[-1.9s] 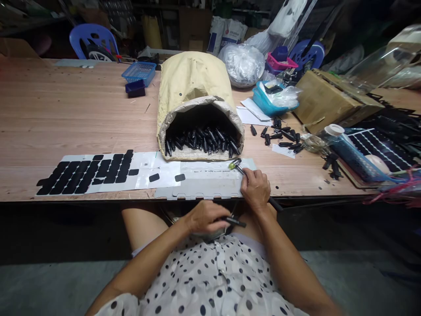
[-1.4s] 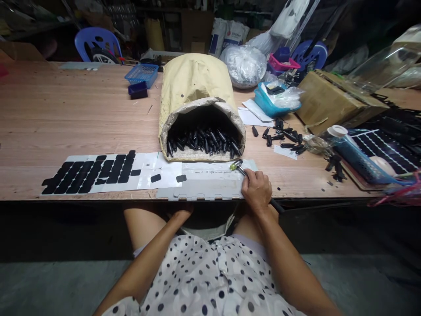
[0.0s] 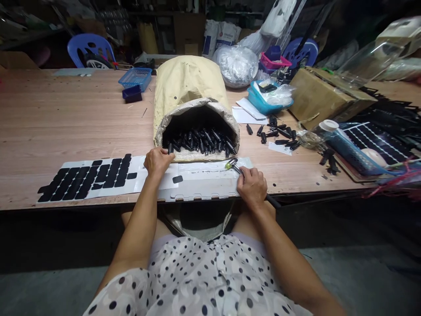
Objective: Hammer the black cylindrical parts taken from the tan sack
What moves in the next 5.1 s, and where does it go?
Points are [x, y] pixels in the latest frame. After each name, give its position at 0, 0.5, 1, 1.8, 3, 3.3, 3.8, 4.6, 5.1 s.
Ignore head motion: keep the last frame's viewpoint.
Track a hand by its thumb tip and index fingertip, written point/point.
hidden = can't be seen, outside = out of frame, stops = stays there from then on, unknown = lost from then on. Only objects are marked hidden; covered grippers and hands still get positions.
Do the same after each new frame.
small hammer with yellow-green face and black handle: [238, 171] [238, 171] [234, 175] [227, 179] [234, 171] [234, 172] [234, 171] [234, 171] [231, 180]
black cylindrical part: [167, 152] [209, 177] [210, 177] [211, 177] hidden hidden hidden hidden hidden
black cylindrical part: hidden hidden hidden hidden hidden hidden [176, 146] [213, 177] [214, 176]
left hand: [173, 157]/[170, 155] [208, 181]/[207, 177] [210, 179]/[211, 175] [211, 180]/[212, 176] [205, 224]/[207, 218] [205, 186]/[206, 187] [177, 151]/[178, 148] [214, 180]/[212, 176] [212, 178]/[213, 176]
right hand: [242, 175]/[239, 169] [241, 175]/[239, 169] [238, 179]/[232, 173] [231, 182]/[224, 177] [238, 175]/[235, 170] [238, 175]/[235, 170] [237, 175]/[234, 170] [237, 174]/[235, 169] [236, 183]/[229, 177]

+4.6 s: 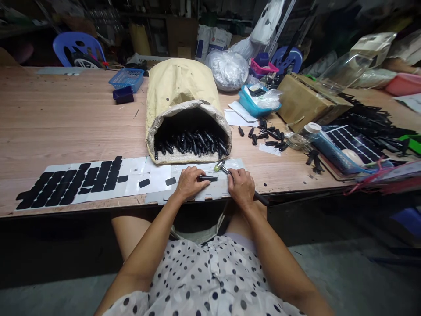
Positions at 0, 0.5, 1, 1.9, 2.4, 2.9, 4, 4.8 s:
small hammer with yellow-green face and black handle: [228, 172] [225, 181] [223, 181] [233, 172] stops
black cylindrical part: [207, 178] [208, 177] [210, 177] [220, 201] hidden hidden hidden hidden
left hand: [207, 181]/[206, 177] [206, 180]/[207, 177] [208, 180]/[208, 177] [218, 208]/[219, 204] unknown
right hand: [230, 175]/[228, 171] [229, 184]/[222, 178] [225, 186]/[218, 179] [236, 174]/[233, 169] stops

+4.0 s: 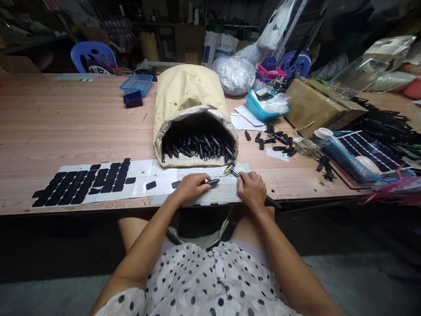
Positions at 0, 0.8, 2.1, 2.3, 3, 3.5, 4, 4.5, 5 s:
black cylindrical part: hidden hidden hidden hidden hidden hidden [188, 145] [209, 169] [213, 182]
left hand: [207, 183]/[210, 180] [208, 185]/[210, 181] [212, 185]/[212, 181] [217, 191]/[217, 188] unknown

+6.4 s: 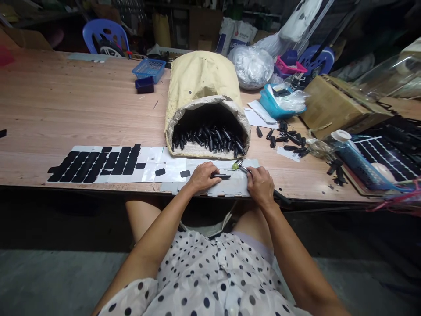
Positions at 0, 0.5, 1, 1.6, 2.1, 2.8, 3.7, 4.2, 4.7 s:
black cylindrical part: [220, 176] [210, 213] hidden hidden hidden hidden hidden hidden hidden
black cylindrical part: hidden hidden hidden [184, 134] [210, 162] [214, 174] [215, 174] [209, 214] hidden
left hand: [218, 178]/[217, 175] [208, 215]/[207, 216] [192, 210]/[193, 208] [181, 135]/[181, 132] [207, 162]/[209, 156] [214, 176]/[215, 173] [215, 176]/[215, 173] [211, 219]/[211, 218] unknown

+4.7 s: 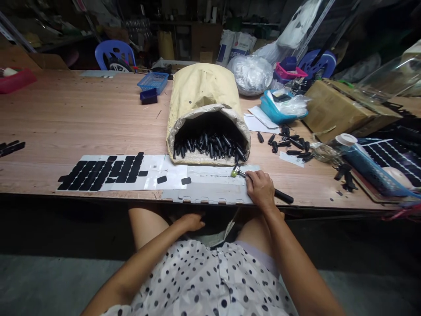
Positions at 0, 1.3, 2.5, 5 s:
small hammer with yellow-green face and black handle: [245, 175] [243, 175] [238, 184] [237, 171]
black cylindrical part: hidden [196, 149] [216, 180] hidden
right hand: [247, 177]/[244, 174] [246, 177]/[242, 174] [240, 188]/[232, 179] [238, 173]/[236, 170]

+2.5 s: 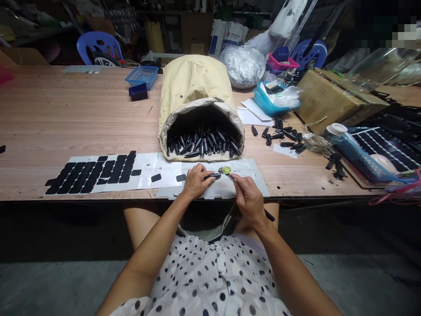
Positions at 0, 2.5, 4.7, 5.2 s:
small hammer with yellow-green face and black handle: [234, 179] [233, 166] [237, 167] [236, 168]
left hand: [213, 178]/[215, 173] [194, 230]/[197, 225] unknown
right hand: [235, 183]/[228, 175] [234, 167]/[232, 165] [238, 169]/[236, 167] [237, 170]/[235, 166]

